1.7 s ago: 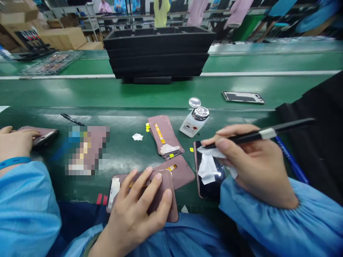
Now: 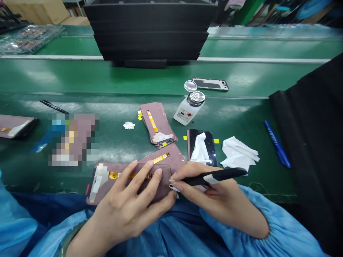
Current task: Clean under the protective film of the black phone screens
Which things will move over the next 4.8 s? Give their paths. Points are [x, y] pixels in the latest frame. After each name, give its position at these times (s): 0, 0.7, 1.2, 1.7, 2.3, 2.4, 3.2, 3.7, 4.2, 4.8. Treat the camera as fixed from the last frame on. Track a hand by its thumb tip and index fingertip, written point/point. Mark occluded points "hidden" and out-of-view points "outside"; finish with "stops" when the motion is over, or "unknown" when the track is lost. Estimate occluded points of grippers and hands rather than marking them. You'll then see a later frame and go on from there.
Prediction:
black phone screen with protective film: [129, 185] [128, 187] [123, 189] [122, 189] [122, 191] [122, 191] [122, 192] [124, 192] stops
black tweezers: [209, 178] [207, 178] [228, 166] [198, 173] [205, 169] [200, 172] [198, 174] [217, 168] [200, 178] [209, 168]
white wiping cloth: [185, 188] [185, 190] [190, 187] [174, 189] [175, 193] [174, 194] [172, 195] [182, 190] [174, 195] [183, 194]
left hand: [157, 200]/[174, 192] [157, 203]/[174, 193] [150, 203]/[170, 195] [150, 203]/[168, 195] [149, 206]/[169, 201] [148, 206]/[168, 201] [147, 206]/[168, 202] [148, 208]/[169, 203] [150, 210]/[170, 205] [151, 214]/[171, 208]
right hand: [176, 185]/[172, 182] [174, 186]/[169, 183] [181, 177]/[179, 172] [166, 184]/[162, 179] [170, 182]/[169, 180] [167, 184]/[165, 182] [165, 186]/[161, 182] [174, 181]/[172, 178] [168, 190]/[163, 188] [172, 180]/[171, 177]

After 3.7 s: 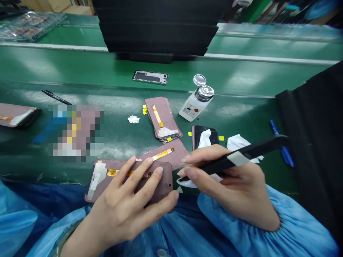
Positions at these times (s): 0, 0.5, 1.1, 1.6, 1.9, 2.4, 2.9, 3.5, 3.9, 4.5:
black phone screen with protective film: [130, 183] [131, 182] [131, 183] [147, 203] [129, 215] [138, 214] [142, 213] [145, 210] stops
black tweezers: [233, 159] [213, 170] [223, 160] [240, 143] [218, 151] [209, 153] [201, 154] [203, 154] [203, 152] [212, 146]
white wiping cloth: [194, 181] [185, 186] [195, 185] [215, 172] [205, 179] [198, 180] [192, 182] [194, 179] [193, 178] [200, 169]
left hand: [154, 200]/[176, 195] [156, 201]/[176, 197] [157, 206]/[178, 200] [142, 202]/[160, 187] [114, 200]/[101, 163] [130, 196]/[116, 161] [135, 193]/[122, 162] [138, 190]/[129, 160] [139, 191]/[127, 160] [142, 192]/[126, 158]
right hand: [184, 173]/[185, 168] [177, 182]/[174, 178] [181, 172]/[182, 168] [216, 151]/[214, 146] [198, 155]/[196, 153] unknown

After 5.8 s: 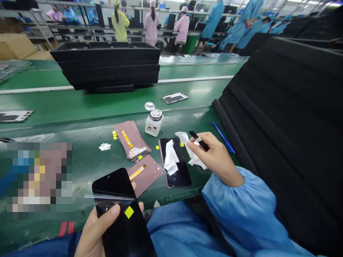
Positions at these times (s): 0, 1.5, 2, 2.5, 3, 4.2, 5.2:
black phone screen with protective film: [122, 216] [124, 233] [142, 223] [128, 224] [144, 219] [136, 220] [128, 223]
black tweezers: [199, 141] [190, 213] [163, 151] [174, 105] [160, 145] [139, 162] [135, 167]
white wiping cloth: [185, 141] [149, 174] [152, 168] [164, 123] [162, 169] [150, 180] [151, 182]
left hand: [121, 209]/[114, 180] [122, 238]/[130, 184] [143, 218]/[141, 172] [128, 211]/[139, 191] outside [132, 216]/[125, 173] unknown
right hand: [189, 143]/[189, 144] [161, 201]/[151, 202] [156, 149]/[154, 150] [159, 111]/[162, 108] [153, 148]/[154, 144] [134, 163]/[134, 165] [130, 168]/[127, 179]

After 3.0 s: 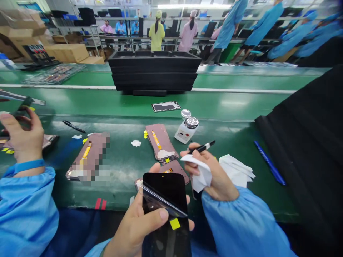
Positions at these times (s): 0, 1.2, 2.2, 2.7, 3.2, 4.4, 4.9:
black phone screen with protective film: [167, 218] [169, 214] [176, 211] [177, 212] [174, 214] [171, 215] [170, 215]
black tweezers: [199, 149] [174, 161] [173, 165] [174, 165] [173, 162] [171, 161] [169, 162]
white wiping cloth: [199, 173] [184, 181] [186, 179] [185, 180] [186, 183] stops
left hand: [7, 102]/[63, 95] [172, 208]/[156, 168] outside/[36, 119] [52, 167]/[86, 141] [162, 191]/[168, 178] [172, 210]/[155, 170] [171, 212]/[153, 173]
right hand: [193, 151]/[190, 148] [171, 161]/[166, 163] [170, 164]/[163, 174] [170, 163]/[165, 173] [168, 164]/[166, 171] [168, 162]/[159, 165] [164, 164]/[164, 176]

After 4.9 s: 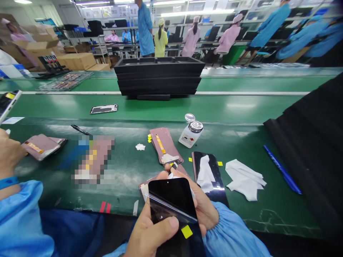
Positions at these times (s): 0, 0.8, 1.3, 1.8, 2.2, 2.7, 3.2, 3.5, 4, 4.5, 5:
black phone screen with protective film: [175, 221] [178, 223] [146, 206] [100, 188] [149, 196] [159, 202] [174, 191] [185, 193] [182, 200] [146, 204] [148, 206]
black tweezers: [174, 166] [177, 169] [264, 155] [233, 163] [210, 169] [253, 165] [272, 169] [273, 161] [228, 174] [232, 169] [227, 168]
white wiping cloth: [189, 188] [191, 187] [243, 176] [223, 156] stops
white wiping cloth: [245, 173] [245, 173] [245, 173] [245, 173] [245, 173] [245, 173] [245, 173] [251, 156] [205, 181] [168, 177] [167, 176]
left hand: [176, 218]/[158, 177] [178, 218]/[158, 178] [145, 192]/[126, 172] [112, 172]/[101, 159] [149, 191]/[126, 163] [167, 199]/[140, 166] [189, 183]/[163, 159] [195, 184]/[182, 167] [180, 178]/[173, 162] [66, 126]/[68, 119] [44, 129]/[61, 115]
right hand: [169, 169]/[168, 180] [172, 168]/[169, 175] [235, 154]/[237, 153] unknown

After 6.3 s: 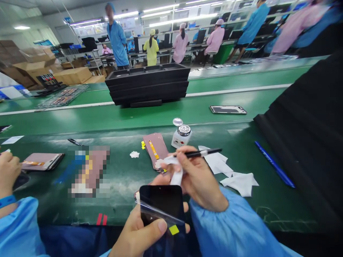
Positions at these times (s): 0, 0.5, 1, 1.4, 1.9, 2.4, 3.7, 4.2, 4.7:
black phone screen with protective film: [163, 225] [162, 220] [161, 217] [167, 219] [165, 218] [166, 220] [165, 224] [158, 229] [151, 228]
black tweezers: [197, 153] [205, 114] [259, 156] [248, 162] [172, 170] [169, 171] [253, 156] [170, 176] [165, 174]
white wiping cloth: [175, 170] [191, 171] [206, 171] [218, 172] [165, 179] [165, 180] [220, 166] stops
left hand: [155, 220]/[144, 179] [154, 215]/[142, 179] [153, 208]/[138, 175] [151, 206]/[143, 176] [159, 221]/[143, 181] [155, 214]/[145, 182] [165, 217]/[155, 183] [158, 222]/[137, 193] [150, 220]/[138, 183]
right hand: [179, 150]/[178, 150] [189, 122]/[190, 120] [224, 151]/[228, 154] [210, 158]/[216, 160] [167, 166]/[160, 186] [164, 168]/[166, 193] [237, 148]/[229, 155] [156, 182]/[149, 181] [150, 182]/[145, 182]

